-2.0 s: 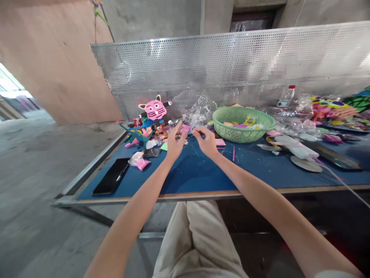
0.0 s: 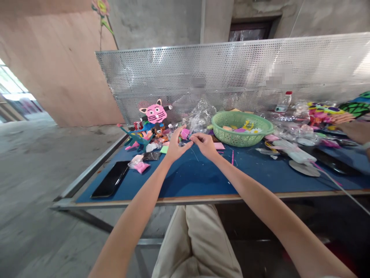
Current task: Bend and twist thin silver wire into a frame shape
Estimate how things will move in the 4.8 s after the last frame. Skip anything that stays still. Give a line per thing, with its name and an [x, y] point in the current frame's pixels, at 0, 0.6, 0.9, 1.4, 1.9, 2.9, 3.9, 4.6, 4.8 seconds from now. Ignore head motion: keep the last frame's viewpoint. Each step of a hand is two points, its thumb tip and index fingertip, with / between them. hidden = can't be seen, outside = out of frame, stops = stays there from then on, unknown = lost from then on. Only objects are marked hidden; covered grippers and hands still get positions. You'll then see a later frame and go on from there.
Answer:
left hand: [192, 140]/[186, 125] [194, 143]/[186, 132] [192, 145]/[185, 134] [187, 142]/[182, 130] [185, 141]/[180, 126] [190, 142]/[181, 124] [192, 143]/[184, 126] [184, 140]/[180, 127] [184, 139]/[179, 127]
right hand: [192, 137]/[189, 140] [194, 133]/[192, 137] [198, 131]/[196, 135] [198, 132]/[196, 134] [192, 137]/[189, 137] [191, 138]/[189, 139] [192, 140]/[193, 136] [190, 140]/[187, 136] [191, 138]/[188, 140]

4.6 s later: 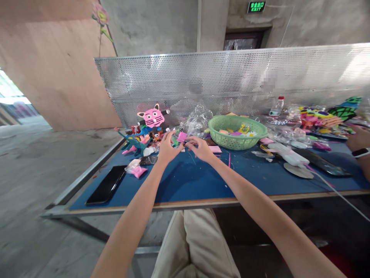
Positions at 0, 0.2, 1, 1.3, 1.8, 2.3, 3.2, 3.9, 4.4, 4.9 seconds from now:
silver wire frame: [180, 142] [180, 142] [182, 143] [183, 144] [183, 145] [182, 147] [184, 148] [185, 150] [182, 148] [182, 149]
left hand: [182, 143]/[177, 131] [181, 143]/[176, 131] [185, 145]/[183, 132] [186, 148]/[185, 134] [185, 149]/[184, 136] [184, 151]/[185, 138] [187, 150]/[185, 141] [188, 153]/[185, 140] [182, 151]/[182, 137] [182, 153]/[183, 137]
right hand: [187, 144]/[185, 140] [188, 142]/[186, 144] [188, 146]/[185, 135] [188, 146]/[186, 137] [190, 147]/[187, 143] [189, 149]/[187, 146] [188, 152]/[186, 147] [188, 147]/[186, 148] [188, 150]/[186, 146] [186, 153]/[184, 147]

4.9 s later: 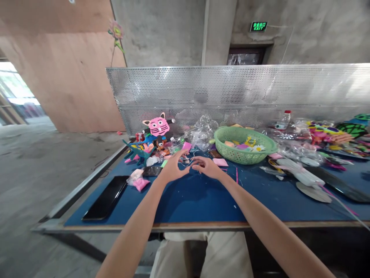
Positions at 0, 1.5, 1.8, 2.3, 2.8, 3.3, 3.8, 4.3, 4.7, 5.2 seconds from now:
silver wire frame: [188, 162] [190, 162] [191, 162] [187, 161] [183, 161] [179, 169] [173, 166] [186, 169] [186, 170] [186, 172]
left hand: [188, 167]/[190, 150] [192, 166]/[190, 154] [192, 166]/[190, 154] [188, 158]/[189, 156] [188, 155]/[187, 155] [187, 154]/[186, 153] [190, 156]/[190, 158] [148, 174]/[149, 170] [121, 192]/[100, 187] [126, 189]/[103, 185]
right hand: [192, 167]/[190, 159] [193, 167]/[190, 161] [194, 166]/[191, 159] [193, 169]/[189, 160] [195, 167]/[191, 158] [196, 159]/[192, 157] [193, 162]/[192, 164] [199, 158]/[198, 162] [197, 161]/[197, 165] [197, 161]/[197, 164]

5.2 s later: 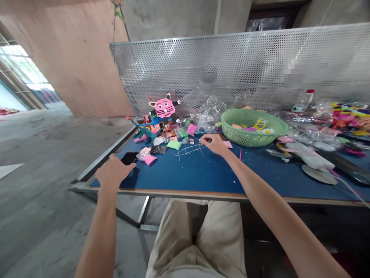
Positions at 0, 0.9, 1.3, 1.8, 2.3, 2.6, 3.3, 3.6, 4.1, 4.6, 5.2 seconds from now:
silver wire frame: [189, 150] [194, 149] [195, 150] [193, 149] [200, 147] [200, 147] [200, 153] [199, 153] [199, 151] [197, 157] [199, 157]
left hand: [136, 162]/[116, 158] [190, 137]/[193, 134] [192, 133]/[196, 133] [191, 133]/[193, 135] [194, 136]/[198, 137] [194, 135]/[198, 135] [200, 152]/[202, 133] [196, 163]/[200, 142] [197, 148]/[197, 152] [195, 163]/[196, 151] [197, 165]/[198, 153]
right hand: [201, 140]/[200, 144] [202, 137]/[202, 141] [202, 136]/[203, 140] [200, 136]/[200, 132] [197, 138]/[198, 129] [198, 142]/[195, 133] [204, 138]/[202, 141] [208, 136]/[206, 139] [211, 133]/[209, 137] [215, 134]/[211, 137] [213, 127]/[211, 134]

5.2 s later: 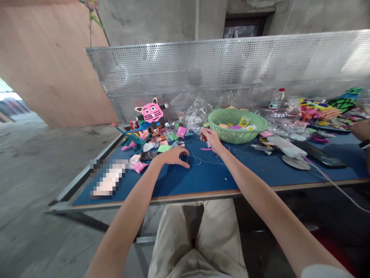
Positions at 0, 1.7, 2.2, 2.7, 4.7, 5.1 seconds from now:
black smartphone: [109, 180] hidden [109, 180] [96, 175] [180, 139] [179, 138]
right hand: [201, 128]/[200, 135] [203, 135]/[205, 131] [202, 135]/[205, 130] [198, 132]/[197, 130] [182, 152]/[177, 141] [183, 149]/[177, 141]

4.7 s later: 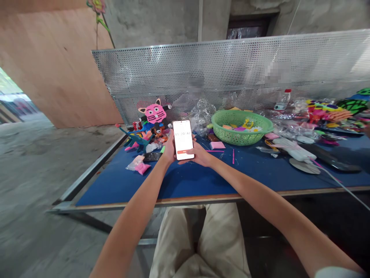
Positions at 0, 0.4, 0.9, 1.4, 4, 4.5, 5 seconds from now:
black smartphone: [183, 140] [183, 140] [182, 139] [181, 139] [109, 181] stops
right hand: [185, 154]/[180, 142] [186, 151]/[181, 143] [186, 150]/[181, 143] [187, 145]/[180, 148] [206, 131]/[204, 131] [207, 134]/[203, 133] [204, 132]/[200, 130]

